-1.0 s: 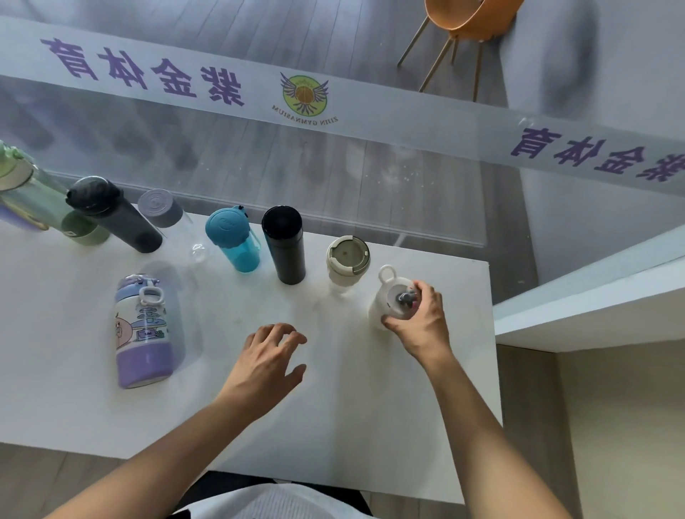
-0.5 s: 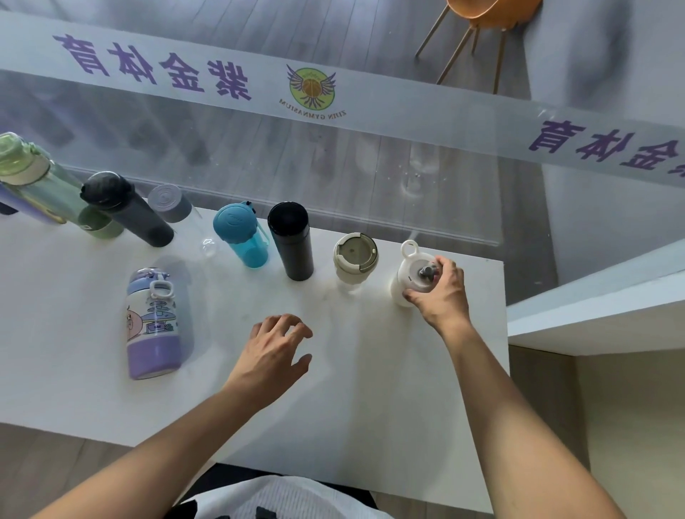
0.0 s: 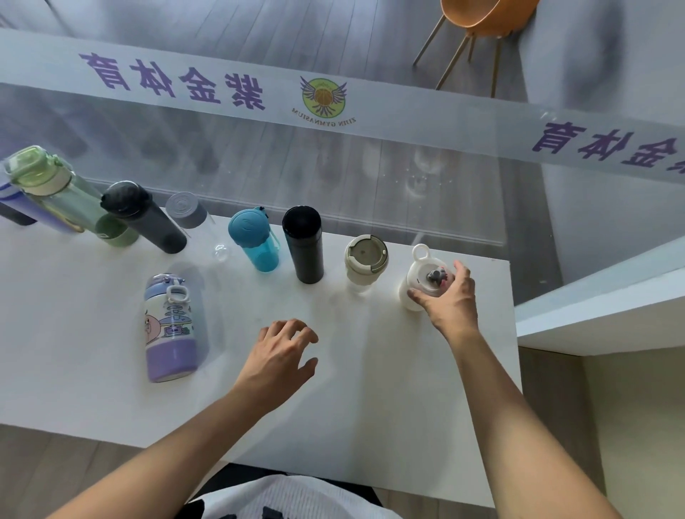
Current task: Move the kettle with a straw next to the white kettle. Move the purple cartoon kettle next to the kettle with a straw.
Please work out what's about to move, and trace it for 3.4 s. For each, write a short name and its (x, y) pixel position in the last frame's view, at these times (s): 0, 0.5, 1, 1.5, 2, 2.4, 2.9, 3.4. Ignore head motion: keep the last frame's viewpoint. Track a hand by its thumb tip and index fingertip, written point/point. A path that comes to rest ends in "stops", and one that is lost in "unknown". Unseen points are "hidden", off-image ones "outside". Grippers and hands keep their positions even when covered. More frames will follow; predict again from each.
purple cartoon bottle: (170, 327) (170, 327) (169, 321) (196, 335) (298, 365) (398, 365) (484, 322) (491, 289)
left hand: (317, 357)/(315, 337) (263, 354)/(261, 338) (172, 345)/(152, 317) (201, 345)/(184, 338) (290, 403)/(286, 350) (387, 410)/(382, 349) (446, 319)/(455, 256) (425, 295)/(444, 269)
right hand: (410, 292)/(454, 263) (338, 323)/(347, 306) (238, 322)/(245, 296) (256, 335)/(267, 313) (291, 335)/(324, 308) (402, 368)/(425, 334) (487, 334)/(513, 295) (496, 298)/(514, 263)

